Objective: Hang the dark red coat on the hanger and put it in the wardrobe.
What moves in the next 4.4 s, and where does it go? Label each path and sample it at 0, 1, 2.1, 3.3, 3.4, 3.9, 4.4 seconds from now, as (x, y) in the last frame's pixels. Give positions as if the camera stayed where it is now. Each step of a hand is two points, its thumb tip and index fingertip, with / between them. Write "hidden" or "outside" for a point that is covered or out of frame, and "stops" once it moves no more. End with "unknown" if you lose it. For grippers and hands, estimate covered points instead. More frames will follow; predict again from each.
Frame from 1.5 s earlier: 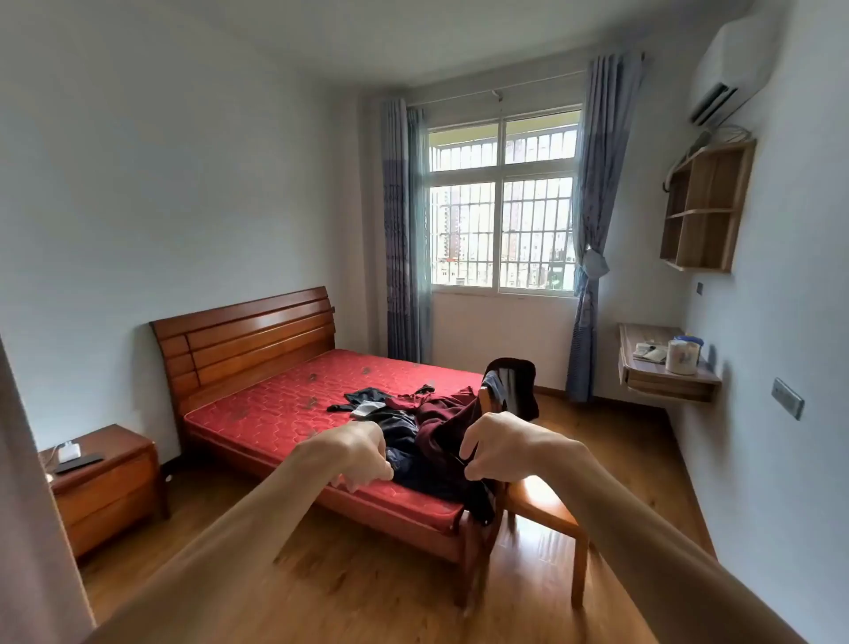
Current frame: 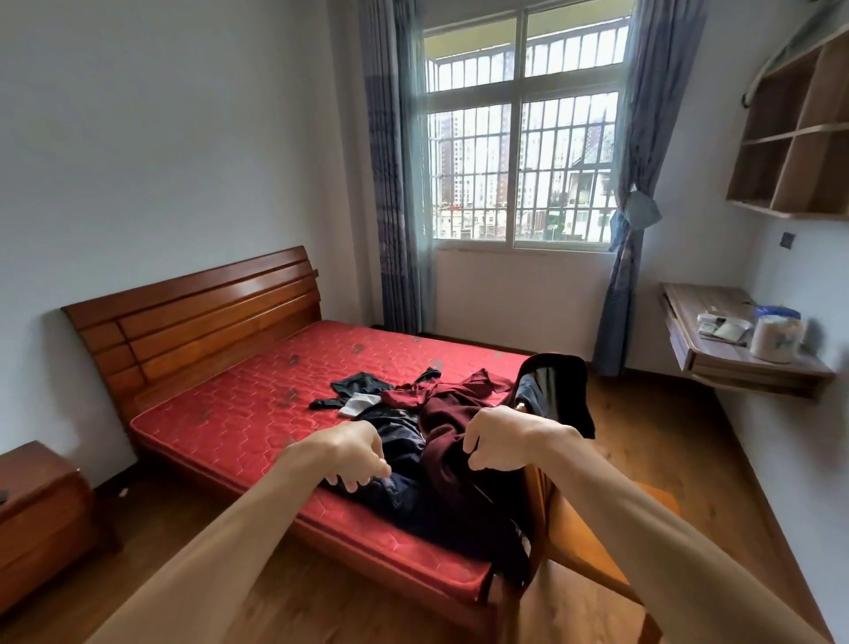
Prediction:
dark red zippered coat: (467, 445) (467, 445) (467, 445) (480, 391) (476, 390) (460, 357) (438, 337)
left hand: (388, 465)/(382, 468) (367, 379)/(364, 385) (453, 342)/(440, 352) (494, 317)/(492, 310) (491, 311)/(488, 309) (436, 277)/(447, 268) (417, 255)/(425, 248)
right hand: (474, 455)/(471, 452) (420, 380)/(420, 385) (485, 355)/(481, 361) (488, 296)/(488, 292) (475, 292)/(478, 290) (455, 298)/(457, 288) (469, 296)/(473, 299)

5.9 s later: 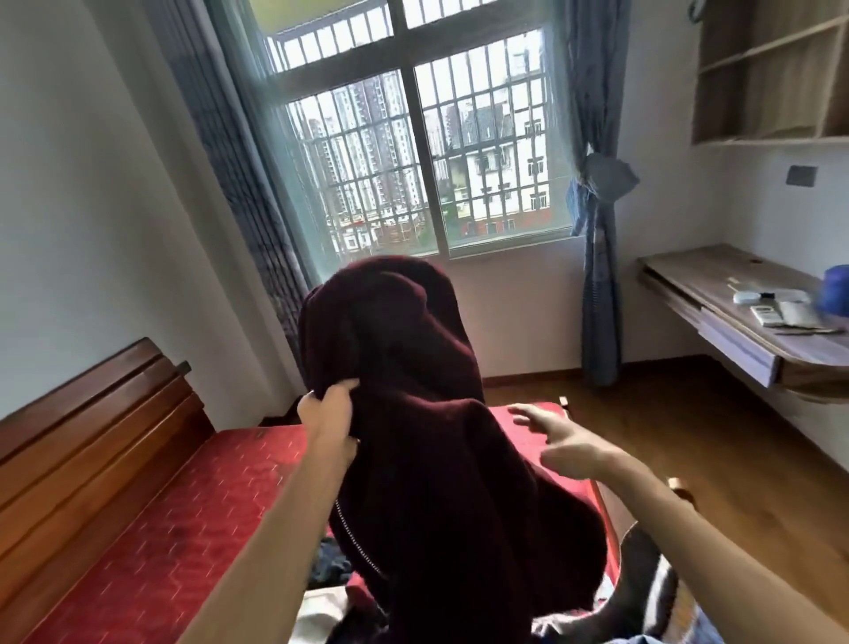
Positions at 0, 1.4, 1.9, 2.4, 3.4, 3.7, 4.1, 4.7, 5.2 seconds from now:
dark red zippered coat: (438, 465) (466, 560) (433, 542) (393, 575) outside hidden hidden hidden hidden
left hand: (360, 385)/(350, 382) (357, 398)/(369, 438) (352, 375)/(382, 379) (328, 463)/(343, 483) outside unknown
right hand: (541, 468)/(503, 413) (460, 439)/(441, 441) (471, 586)/(467, 586) (502, 416)/(501, 445) outside/(261, 611) outside unknown

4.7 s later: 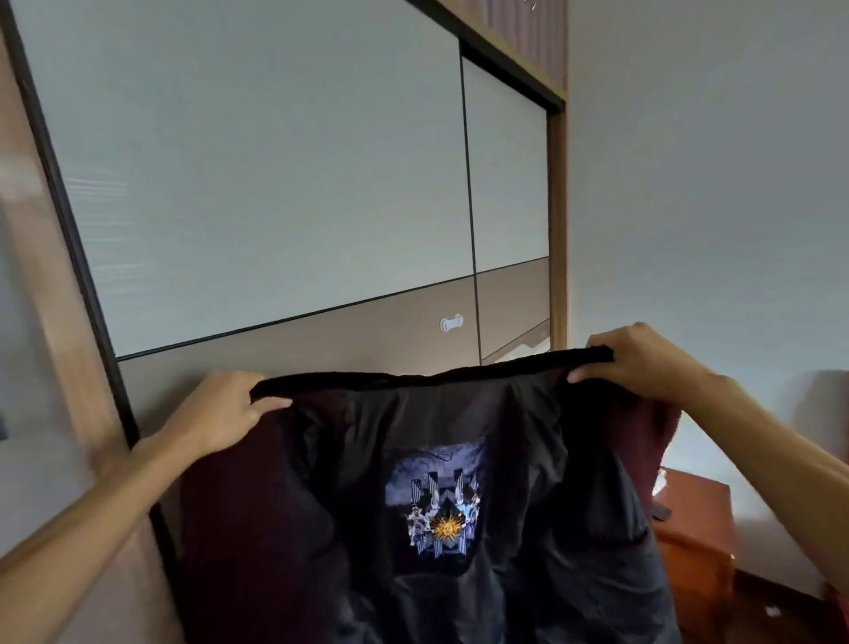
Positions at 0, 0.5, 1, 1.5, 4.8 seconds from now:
dark red zippered coat: (431, 511) (387, 497) (323, 523) (246, 560) hidden
white and brown sliding wardrobe door: (299, 305) (299, 305) (299, 305) (327, 325) (505, 302)
left hand: (287, 400)/(270, 406) (318, 383)/(317, 396) (255, 381)/(240, 418) (152, 492)/(146, 515) unknown
right hand: (569, 377)/(599, 377) (371, 361)/(400, 370) (236, 385)/(223, 409) (171, 405)/(155, 347) (455, 314)/(476, 306)

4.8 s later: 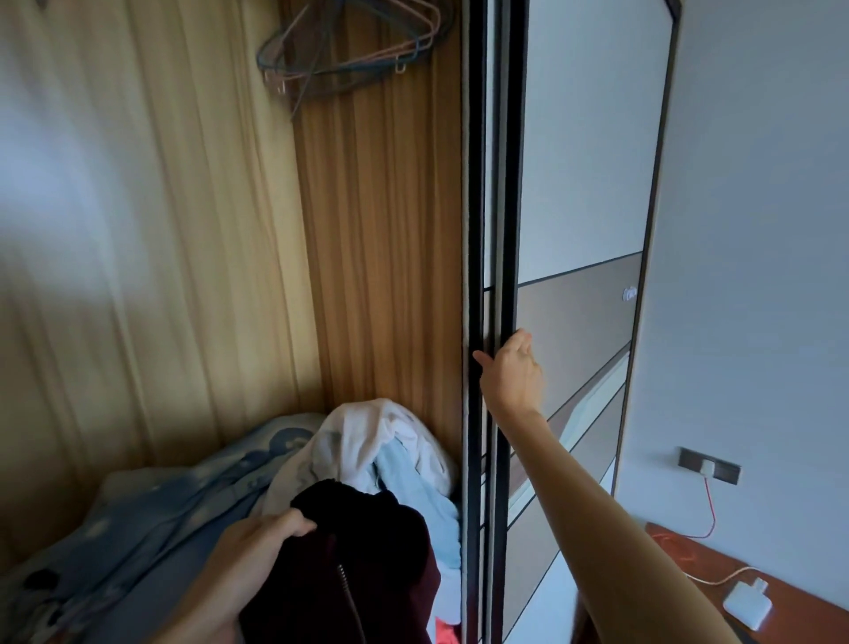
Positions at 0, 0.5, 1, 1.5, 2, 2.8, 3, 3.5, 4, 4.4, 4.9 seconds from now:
dark red zippered coat: hidden (312, 610) (37, 549) outside outside outside outside outside hidden hidden hidden
white and brown sliding wardrobe door: (570, 332) (573, 329) hidden hidden hidden (602, 376) stops
right hand: (479, 355)/(520, 342) (466, 350)/(491, 310) outside/(20, 188) unknown

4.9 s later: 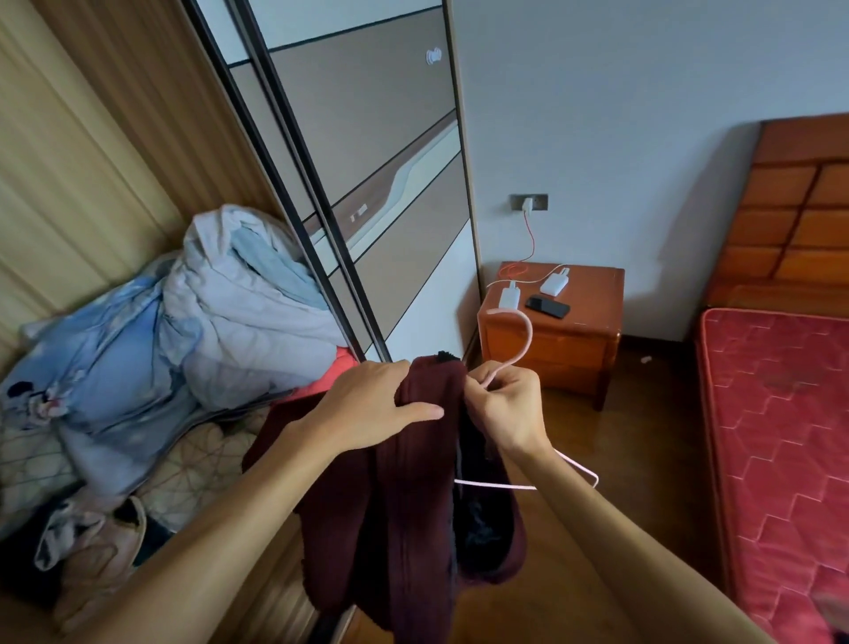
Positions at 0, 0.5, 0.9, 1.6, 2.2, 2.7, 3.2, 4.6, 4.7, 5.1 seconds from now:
dark red zippered coat: (398, 498) (371, 483) (356, 474) (353, 493) (320, 435) (196, 388) (14, 343) outside outside outside
pink wire hanger: (491, 438) (422, 374) (411, 357) (333, 389) (279, 328) (138, 273) outside hidden hidden hidden
left hand: (443, 406)/(391, 397) (389, 371)/(371, 366) (366, 351)/(360, 343) (284, 398)/(270, 400) (250, 337)/(242, 337) (102, 280)/(90, 301) outside unknown
right hand: (461, 377)/(472, 401) (492, 458)/(484, 455) (453, 459)/(479, 424) (471, 325)/(473, 317) (390, 277)/(377, 247) (204, 214)/(215, 224) (30, 173)/(57, 172) outside unknown

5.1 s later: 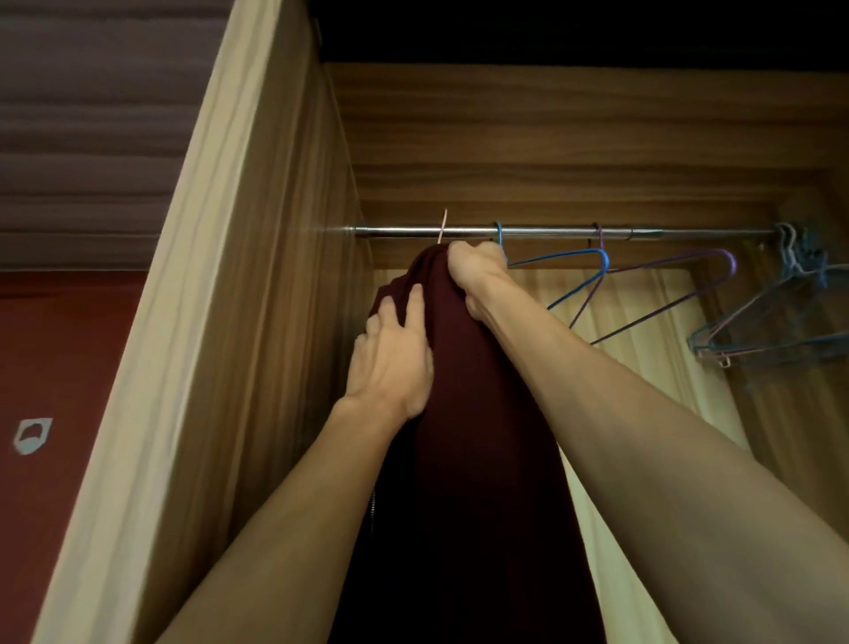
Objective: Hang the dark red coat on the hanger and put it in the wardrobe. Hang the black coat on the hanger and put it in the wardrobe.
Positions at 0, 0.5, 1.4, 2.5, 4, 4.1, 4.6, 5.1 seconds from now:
dark red zippered coat: (464, 465) (465, 458) outside hidden hidden hidden hidden hidden
pink wire hanger: (440, 242) (416, 248) (367, 281) hidden hidden hidden hidden hidden
left hand: (427, 333)/(413, 278) (432, 359)/(421, 278) (456, 500)/(438, 446) unknown
right hand: (456, 248)/(451, 252) (433, 247)/(434, 250) (516, 394)/(527, 372) unknown

